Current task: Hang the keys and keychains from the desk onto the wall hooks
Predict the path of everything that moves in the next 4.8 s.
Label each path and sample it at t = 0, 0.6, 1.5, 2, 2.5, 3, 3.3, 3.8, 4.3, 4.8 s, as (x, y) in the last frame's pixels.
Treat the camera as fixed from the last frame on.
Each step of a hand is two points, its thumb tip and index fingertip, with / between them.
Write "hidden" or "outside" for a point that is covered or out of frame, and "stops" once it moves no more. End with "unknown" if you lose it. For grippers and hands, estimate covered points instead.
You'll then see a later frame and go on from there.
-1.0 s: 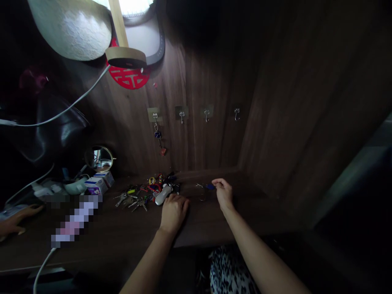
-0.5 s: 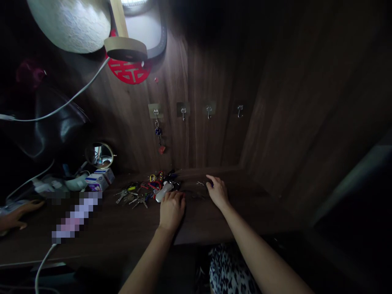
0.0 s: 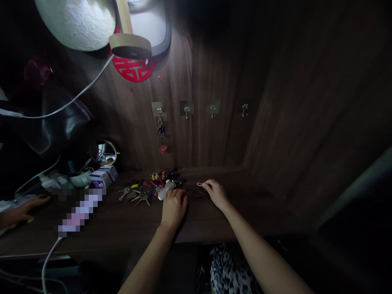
blue fob keychain with metal clip: (204, 186) (196, 200) (176, 189) (160, 164) (158, 135) (162, 131) stops
left hand: (185, 196)/(188, 194) (192, 196)/(193, 194) (175, 181)/(175, 185) (162, 150)/(158, 154) (157, 125)/(155, 123) (161, 122)/(159, 120) (162, 128)/(159, 125) (163, 154)/(161, 153) (174, 186)/(174, 184) (180, 198)/(185, 192)
right hand: (203, 184)/(203, 188) (193, 191)/(193, 199) (193, 194)/(192, 195) (194, 189)/(194, 194) (194, 188)/(194, 193) (196, 187)/(195, 191) stops

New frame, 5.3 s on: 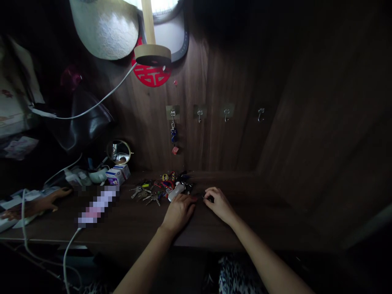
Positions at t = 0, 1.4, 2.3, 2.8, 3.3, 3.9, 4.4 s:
keychain with red square tag: (199, 198) (200, 192) (184, 169) (175, 144) stops
left hand: (194, 205)/(198, 202) (198, 190)/(199, 191) (184, 161)/(182, 163) (170, 129)/(168, 131) unknown
right hand: (205, 200)/(205, 200) (208, 195)/(207, 198) (205, 193)/(200, 196) (204, 192)/(201, 198) (205, 191)/(202, 196) stops

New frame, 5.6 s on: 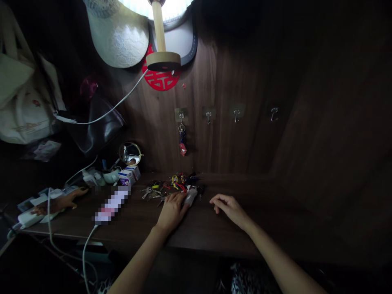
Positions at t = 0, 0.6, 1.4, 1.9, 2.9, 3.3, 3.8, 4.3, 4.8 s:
black strap keychain with ring: hidden hidden (190, 177) (190, 177) (188, 180) (191, 169) (211, 188) (221, 188) (235, 166)
dark blue car key fob: hidden hidden (190, 185) (189, 184) (223, 182) stops
silver oval case keychain: (190, 197) (202, 210) (215, 205) (226, 205) stops
keys with red braided cord: (179, 187) (183, 189) (170, 191) (171, 187) (180, 191) stops
left hand: (188, 205)/(190, 194) (190, 208)/(192, 209) (166, 201)/(170, 197) (172, 202)/(177, 198) (187, 178)/(185, 180) (192, 170)/(191, 171) (208, 186)/(207, 187) (196, 196)/(200, 193) (174, 196)/(176, 195)
right hand: (213, 199)/(210, 204) (197, 192)/(192, 187) (216, 189)/(209, 186) (191, 192)/(186, 184) (222, 188)/(219, 191) (223, 188)/(219, 192) (217, 190)/(214, 186) (222, 186)/(220, 189) (235, 165)/(235, 168)

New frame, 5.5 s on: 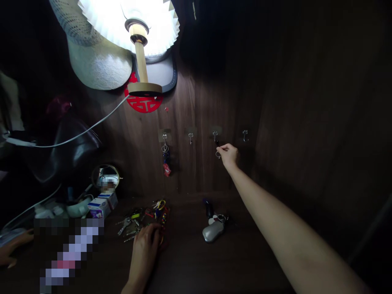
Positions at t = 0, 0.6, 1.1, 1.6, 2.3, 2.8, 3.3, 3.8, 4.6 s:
dark blue car key fob: (208, 207) (208, 207) (208, 207) (208, 210) (188, 228) (175, 243) (176, 245) (165, 239) (209, 199)
left hand: (158, 230)/(162, 230) (157, 230)/(160, 229) (159, 232)/(162, 231) (161, 235)/(165, 231) (168, 237)/(171, 229) (175, 247)/(173, 230) (167, 238)/(168, 235) stops
right hand: (218, 148)/(219, 151) (217, 162)/(217, 161) (218, 189)/(218, 190) (211, 206)/(209, 203) (187, 217)/(189, 220) (175, 227)/(177, 229) (173, 231)/(171, 230) (174, 232)/(174, 233) (213, 190)/(213, 191)

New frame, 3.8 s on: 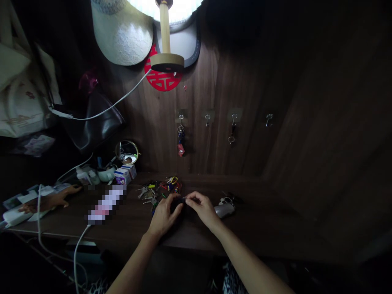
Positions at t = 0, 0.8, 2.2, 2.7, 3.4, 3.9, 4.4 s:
dark blue car key fob: (179, 203) (222, 176) (231, 136) stops
bunch of black-headed keys: (230, 197) (230, 197) (230, 197) (230, 197) (230, 197) (227, 196) (208, 191)
left hand: (181, 205)/(181, 198) (179, 204)/(181, 201) (180, 202)/(181, 200) (180, 202)/(181, 201) (181, 206)/(182, 206) (183, 209)/(185, 208) (183, 208)/(185, 208)
right hand: (186, 200)/(186, 202) (226, 170)/(225, 172) (232, 128)/(236, 125) (230, 139)/(237, 135) (239, 184)/(236, 184) (234, 196)/(229, 194) (216, 191)/(210, 187)

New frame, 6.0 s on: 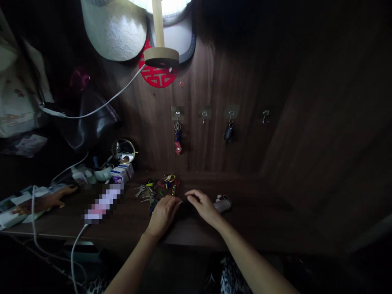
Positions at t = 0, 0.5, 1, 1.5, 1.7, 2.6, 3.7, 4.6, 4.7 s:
bunch of black-headed keys: (184, 205) (186, 204) (184, 205) (180, 206) (181, 205) (237, 143) (229, 132) stops
right hand: (188, 197)/(184, 198) (190, 202)/(183, 198) (184, 202)/(181, 200) (183, 200)/(181, 202) (186, 197)/(184, 200) (238, 136)/(238, 139) (236, 126)/(231, 124) (230, 178)/(225, 177) (229, 184)/(225, 183)

